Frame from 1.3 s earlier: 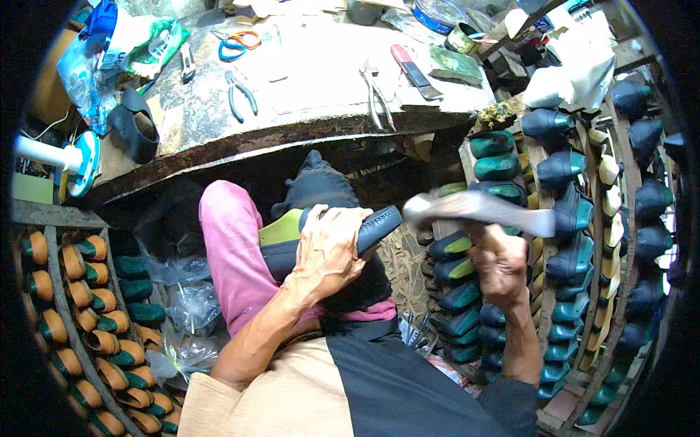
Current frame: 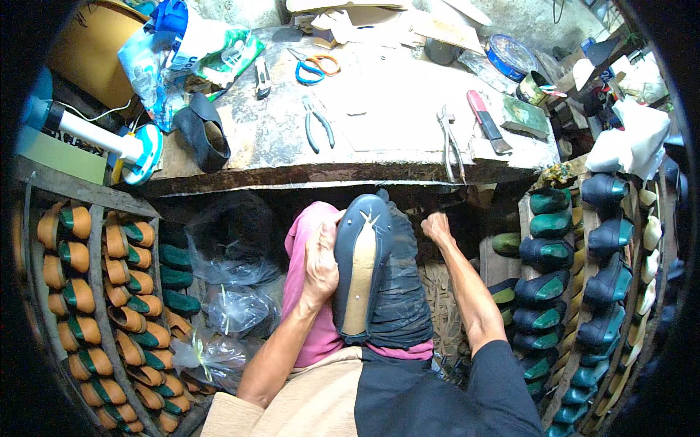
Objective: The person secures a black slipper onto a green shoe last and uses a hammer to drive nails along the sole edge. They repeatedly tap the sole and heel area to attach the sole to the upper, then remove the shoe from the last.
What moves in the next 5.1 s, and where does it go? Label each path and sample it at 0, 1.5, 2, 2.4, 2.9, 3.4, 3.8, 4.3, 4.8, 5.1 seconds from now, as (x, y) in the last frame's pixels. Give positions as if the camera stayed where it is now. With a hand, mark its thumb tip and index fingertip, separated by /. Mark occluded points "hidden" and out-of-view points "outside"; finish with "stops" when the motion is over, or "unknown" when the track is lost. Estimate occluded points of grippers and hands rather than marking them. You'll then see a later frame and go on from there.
black slipper on green shoe last: (360, 265) (353, 281) (361, 277) (365, 275) (366, 280) (354, 284) (364, 285) stops
dark-handled cutting pliers: (316, 123) (331, 121) (395, 281) (392, 275) (413, 246) (320, 133) stops
metal lasting pincers: (450, 143) (450, 143) (450, 143) (450, 143) (450, 143) (450, 143) (458, 145) (425, 286) (407, 283) (410, 293)
left hand: (339, 229)/(346, 210) (368, 267)/(355, 233) (386, 268)/(372, 236) (389, 255)/(375, 245) (368, 242)/(374, 239) (371, 275)/(352, 234) (375, 283)/(359, 245) (370, 283)/(365, 246) (370, 295)/(359, 247) (373, 300)/(365, 252)
right hand: (425, 222)/(430, 225) (337, 109)/(339, 131) (397, 292)/(390, 310) (404, 275)/(397, 306) (410, 253)/(424, 251) (389, 136)/(406, 125) (455, 144)/(465, 150) (428, 304)/(450, 310) (411, 303)/(443, 303) (407, 313)/(431, 324)

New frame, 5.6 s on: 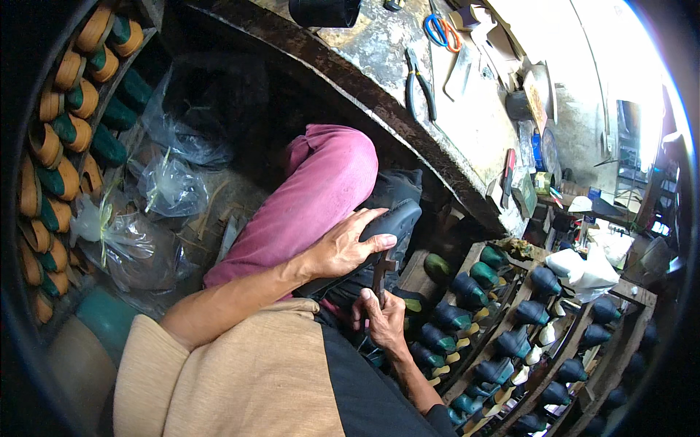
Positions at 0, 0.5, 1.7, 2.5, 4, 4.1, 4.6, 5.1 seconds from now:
black slipper on green shoe last: (370, 243) (373, 241) (360, 238) (361, 239) (366, 233) (366, 230) (364, 241) (354, 241)
metal lasting pincers: (381, 281) (384, 283) (499, 141) (493, 137) (400, 196) (400, 205) (424, 243) (413, 253)
left hand: (393, 239)/(381, 210) (394, 236)/(371, 195) (388, 219)/(390, 188) (388, 219)/(390, 186) (388, 219)/(390, 184) (389, 219)/(391, 184) (388, 225)/(393, 188) (384, 229)/(389, 188)
right hand: (364, 288)/(359, 310) (370, 295)/(367, 314) (478, 147)/(481, 148) (480, 141)/(484, 141) (389, 215)/(392, 222) (392, 224)/(395, 227) (397, 266)/(421, 218) (388, 265)/(409, 215)

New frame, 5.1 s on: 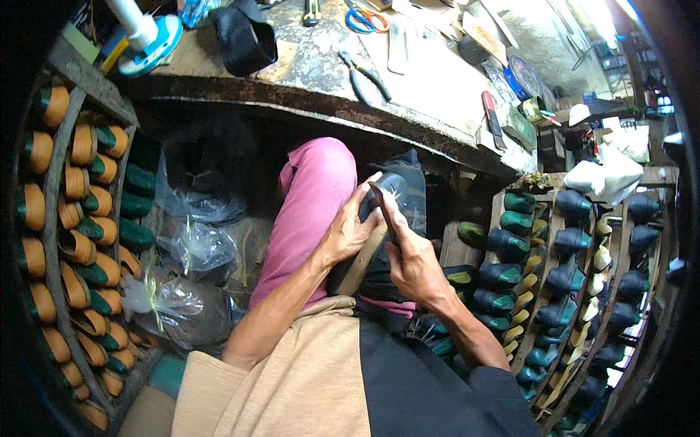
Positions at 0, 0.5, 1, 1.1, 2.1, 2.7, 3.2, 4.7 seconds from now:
black slipper on green shoe last: (365, 234) (364, 227) (339, 230) (344, 223) (355, 221) (356, 218) (365, 215) (354, 223)
metal lasting pincers: (387, 219) (434, 209) (423, 248) (427, 262) (355, 252) (349, 264) (347, 258) (376, 183)
left hand: (387, 214)/(378, 176) (377, 213)/(351, 163) (311, 242)/(300, 199) (315, 225)/(296, 186) (318, 229)/(301, 192) (327, 226)/(300, 192) (327, 219)/(306, 182) (339, 234)/(308, 204)
right hand: (397, 243)/(392, 191) (424, 239)/(444, 203) (413, 271)/(426, 272) (404, 276)/(410, 289) (355, 273)/(357, 279) (343, 278)/(351, 285) (343, 279)/(352, 285) (376, 224)/(382, 240)

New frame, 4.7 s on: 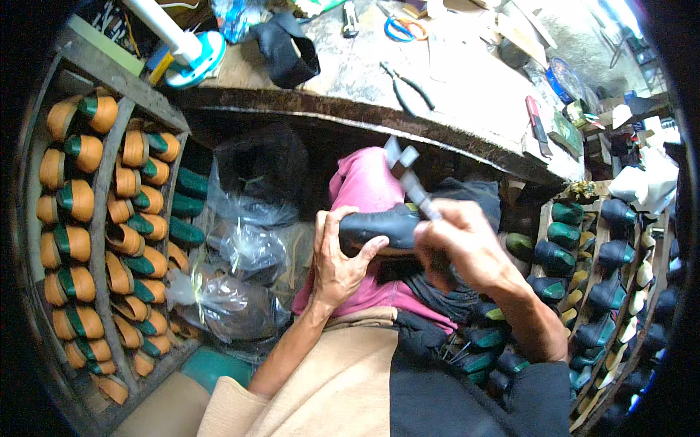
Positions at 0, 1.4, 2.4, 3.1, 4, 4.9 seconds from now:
metal lasting pincers: (417, 191) (489, 95) (421, 187) (420, 189) (448, 244) (472, 216)
left hand: (383, 240)/(353, 211) (387, 234)/(359, 207) (397, 231)/(370, 202) (395, 229)/(368, 200) (391, 228)/(364, 201) (381, 266)/(369, 229)
right hand: (416, 231)/(422, 248) (496, 113)/(499, 105) (408, 219)/(410, 222) (408, 224)/(413, 224) (415, 280)/(421, 273) (453, 248)/(461, 256)

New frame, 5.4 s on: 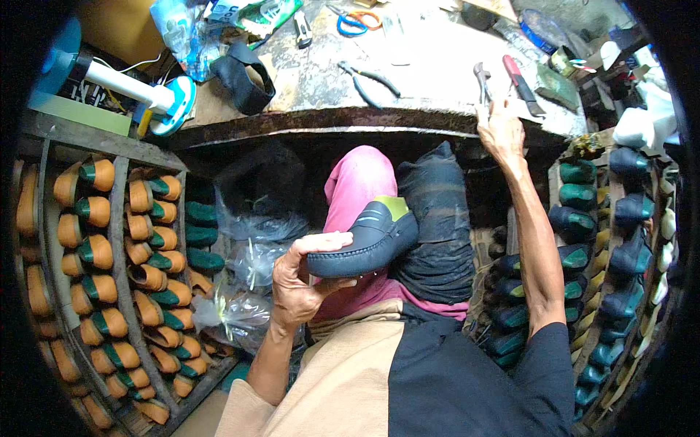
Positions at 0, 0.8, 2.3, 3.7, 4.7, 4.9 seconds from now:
black slipper on green shoe last: (365, 240) (375, 227) (350, 222) (357, 235) (354, 221) (353, 231)
cobbler's hammer with wooden handle: hidden hidden (413, 246) (422, 218) (384, 244) (429, 223)
left hand: (358, 287)/(337, 248) (362, 277)/(348, 236) (274, 210)/(310, 217) (293, 218)/(309, 211) (265, 215)/(302, 217) (253, 213)/(288, 219)
right hand: (480, 108)/(497, 96) (440, 153)/(449, 151) (424, 261)/(426, 253) (408, 247)/(433, 239) (383, 255)/(408, 246) (419, 247)/(429, 242)

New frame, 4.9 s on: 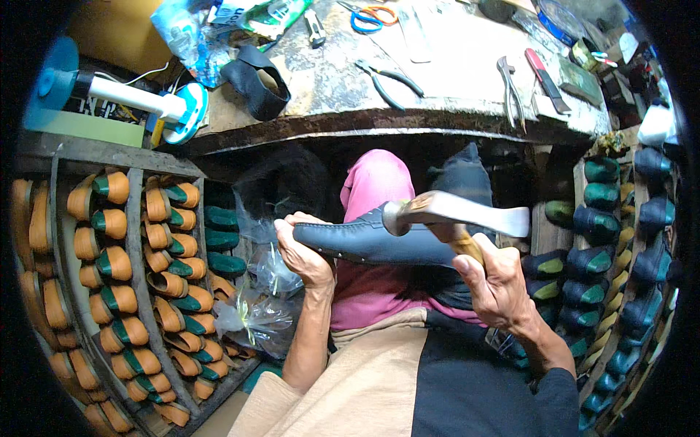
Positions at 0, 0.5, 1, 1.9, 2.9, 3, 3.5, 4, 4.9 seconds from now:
black slipper on green shoe last: (377, 239) (368, 240) (444, 246) (450, 211) (445, 242) (439, 245) (428, 249) (420, 240) (439, 229)
cobbler's hammer with wooden handle: (457, 235) (414, 230) (552, 267) (579, 235) (538, 241) (534, 241) (535, 221) (501, 212) (558, 188)
left hand: (274, 223)/(310, 228) (273, 218)/(309, 227) (457, 279)/(448, 241) (480, 238)/(478, 187) (459, 269)/(450, 209) (463, 265)/(463, 210) (432, 209)/(428, 211) (444, 230)/(436, 206) (473, 231)/(459, 197)
right hand: (447, 260)/(457, 254) (418, 252)/(437, 254) (552, 285)/(504, 298) (576, 256)/(555, 271) (535, 258)/(526, 275) (533, 259)/(524, 274) (531, 244)/(521, 246) (500, 241)/(491, 232) (552, 224)/(535, 212)

